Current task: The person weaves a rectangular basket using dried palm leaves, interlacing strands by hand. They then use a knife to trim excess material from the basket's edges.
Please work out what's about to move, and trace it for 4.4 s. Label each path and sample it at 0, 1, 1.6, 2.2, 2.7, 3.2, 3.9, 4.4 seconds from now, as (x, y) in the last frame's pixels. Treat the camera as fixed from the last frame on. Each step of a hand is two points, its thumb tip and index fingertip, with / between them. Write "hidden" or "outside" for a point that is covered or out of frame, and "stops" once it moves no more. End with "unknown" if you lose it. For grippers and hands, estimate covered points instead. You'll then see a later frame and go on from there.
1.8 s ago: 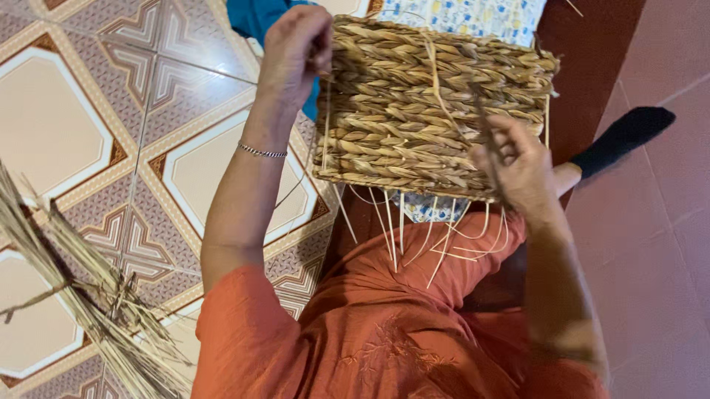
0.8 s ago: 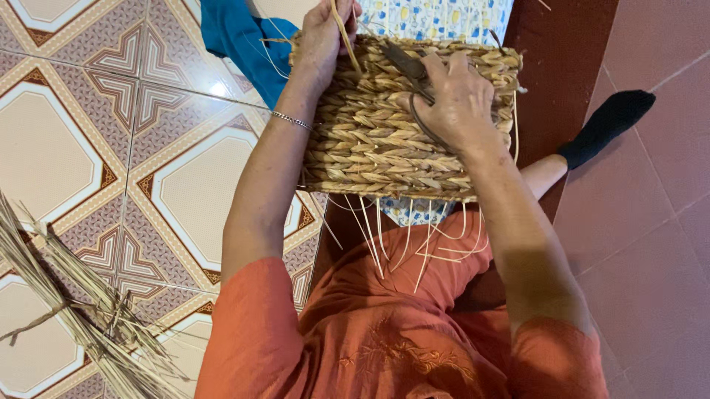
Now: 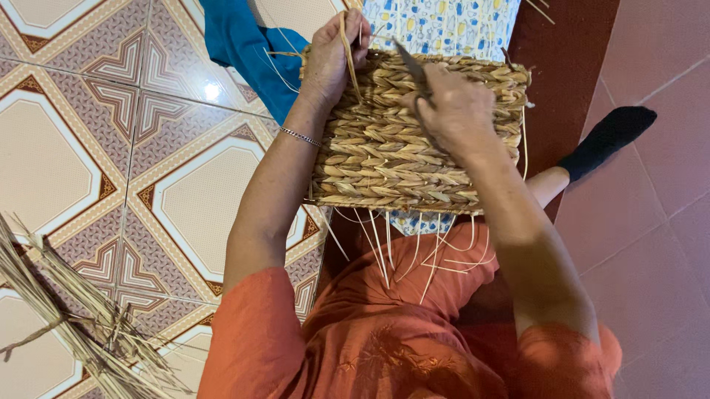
woven rectangular basket with frame: (416, 133) hidden (425, 176) (425, 176) (410, 174) (349, 124) (329, 146) (323, 144)
large dark metal scissors: (424, 89) (568, 207) (627, 289) (527, 259) (520, 256) (581, 315) (456, 186) (452, 181)
loose dried leaf strand: (349, 55) hidden hidden (539, 172) stops
right hand: (404, 101)/(427, 84) (572, 193)/(559, 190) (651, 258)/(630, 241) (528, 255)/(522, 258) (508, 261)/(511, 247) (558, 320)/(549, 274) (437, 214)/(466, 174) (437, 205)/(462, 165)

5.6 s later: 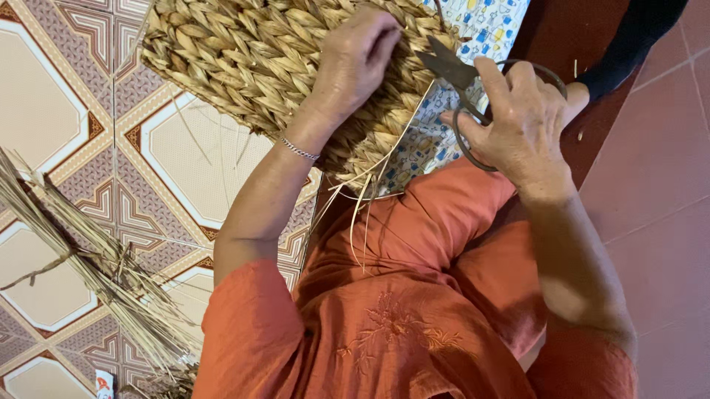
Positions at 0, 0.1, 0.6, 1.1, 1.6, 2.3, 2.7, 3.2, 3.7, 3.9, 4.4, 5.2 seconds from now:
woven rectangular basket with frame: (300, 67) (301, 65) (298, 68) (303, 69) (289, 52) (269, 71) (293, 50) (295, 54) (297, 52) (296, 53) (297, 57) (306, 58)
large dark metal scissors: (472, 86) (467, 81) (427, 49) (421, 56) (480, 84) (437, 92) (529, 135) (455, 149) (426, 138) (420, 149) (428, 137) (439, 80)
left hand: (397, 31)/(393, 27) (380, 24)/(380, 20) (360, 15)/(364, 4) (354, 11)/(360, 6) outside (413, 10)/(407, 17) outside (370, 26)/(366, 35) (336, 22)/(338, 19) (351, 34)/(352, 26) (378, 56)/(380, 56) (375, 33)/(374, 16)
right hand: (447, 118)/(479, 69) (443, 115)/(473, 62) (417, 80)/(428, 25) (411, 80)/(427, 28) (452, 111)/(494, 61) (421, 103)/(465, 55) (527, 93)/(516, 74) (450, 158)/(442, 148) (433, 136)/(409, 129) (425, 151)/(404, 143) (431, 131)/(406, 130) (417, 115)/(446, 60)

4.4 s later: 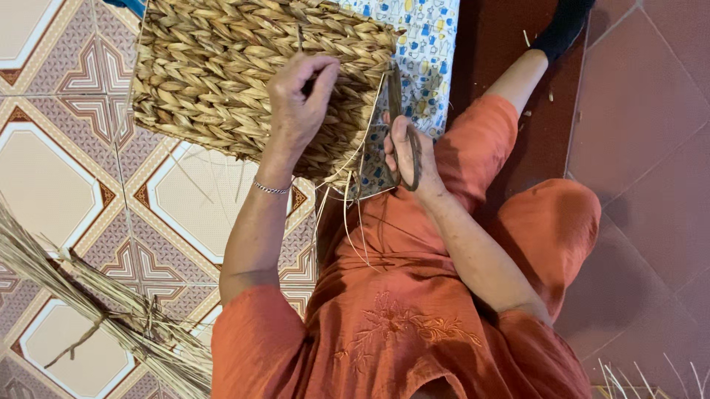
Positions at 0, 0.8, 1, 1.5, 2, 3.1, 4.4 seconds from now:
woven rectangular basket with frame: (263, 83) (273, 84) (273, 80) (273, 84) (273, 84) (276, 82) (284, 80)
large dark metal scissors: (401, 127) (392, 72) (371, 62) (367, 68) (362, 67) (410, 86) (353, 76)
left hand: (334, 66)/(336, 65) (327, 48)/(322, 34) (324, 27)/(317, 25) (328, 17)/(318, 20) (332, 26)/(321, 26) (270, 7)/(276, 16) (287, 60)/(287, 60)
right hand: (400, 120)/(381, 127) (382, 108)/(392, 51) (363, 92)/(365, 36) (358, 93)/(367, 41) (354, 95)/(367, 42) (395, 116)/(404, 61) (347, 110)/(344, 59)

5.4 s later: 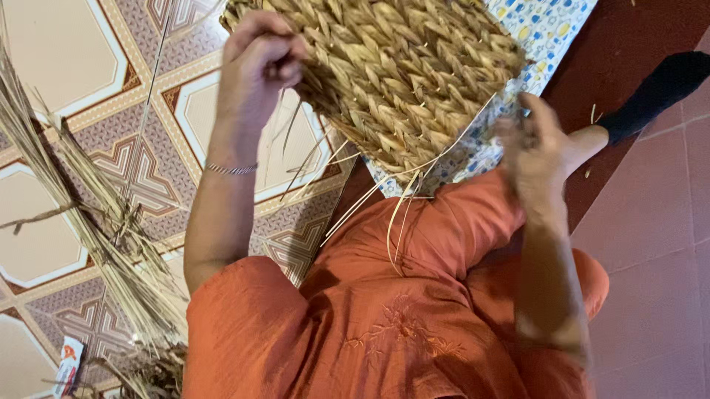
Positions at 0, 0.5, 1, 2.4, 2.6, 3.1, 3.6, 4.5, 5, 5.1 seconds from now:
woven rectangular basket with frame: (383, 61) (395, 69) (365, 47) (413, 49) (414, 44) (403, 57) (399, 67) (346, 61) (333, 64) (335, 63)
large dark metal scissors: (527, 127) (513, 188) (507, 196) (374, 101) (370, 104) (487, 102) (506, 149) (522, 150) (486, 139) (489, 134)
left hand: (287, 42)/(287, 39) (317, 98)/(315, 106) (311, 83)/(312, 94) (338, 93)/(339, 77) (334, 85)/(338, 71) (330, 87)/(328, 95) (325, 98)/(326, 94) (300, 116)/(291, 118) (290, 124)/(279, 125) (290, 125)/(279, 125)
right hand: (501, 126)/(518, 100) (542, 172)/(511, 170) (515, 192)/(499, 172) (368, 131)/(372, 74) (363, 128)/(376, 80) (469, 116)/(474, 96) (501, 153)/(497, 137) (526, 152)/(513, 131) (475, 137)/(488, 109) (478, 131)/(492, 101)

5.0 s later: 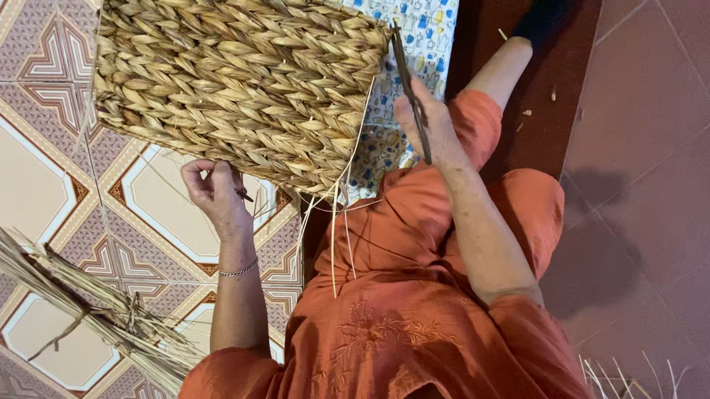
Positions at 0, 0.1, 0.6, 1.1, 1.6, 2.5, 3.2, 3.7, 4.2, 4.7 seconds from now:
woven rectangular basket with frame: (242, 89) (242, 87) (242, 89) (243, 87) (243, 88) (255, 73) (256, 38) outside (502, 134) (458, 231)
large dark metal scissors: (413, 98) (409, 92) (412, 93) (409, 93) (410, 89) (442, 80) (404, 42) outside outside (597, 322)
left hand: (223, 161)/(212, 167) (223, 162)/(212, 167) (222, 162)/(211, 167) (223, 160)/(214, 166) (225, 161)/(215, 165) (216, 151)/(211, 150) outside outside (214, 136)/(256, 109) (329, 225)/(325, 184)
right hand: (397, 101)/(405, 66) (393, 96)/(402, 58) (395, 90)/(402, 71) (391, 96)/(410, 57) (389, 93)/(416, 53) (430, 64)/(423, 62) (376, 40)/(385, 32) outside outside (602, 303)/(594, 281)

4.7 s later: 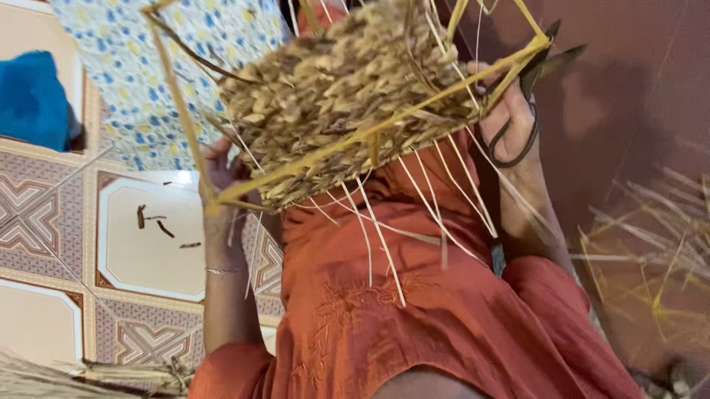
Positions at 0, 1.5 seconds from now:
large dark metal scissors: (527, 94) (482, 164)
left hand: (251, 177)/(225, 147) (442, 115)/(432, 117)
right hand: (516, 74)/(497, 61) (500, 138)/(469, 177)

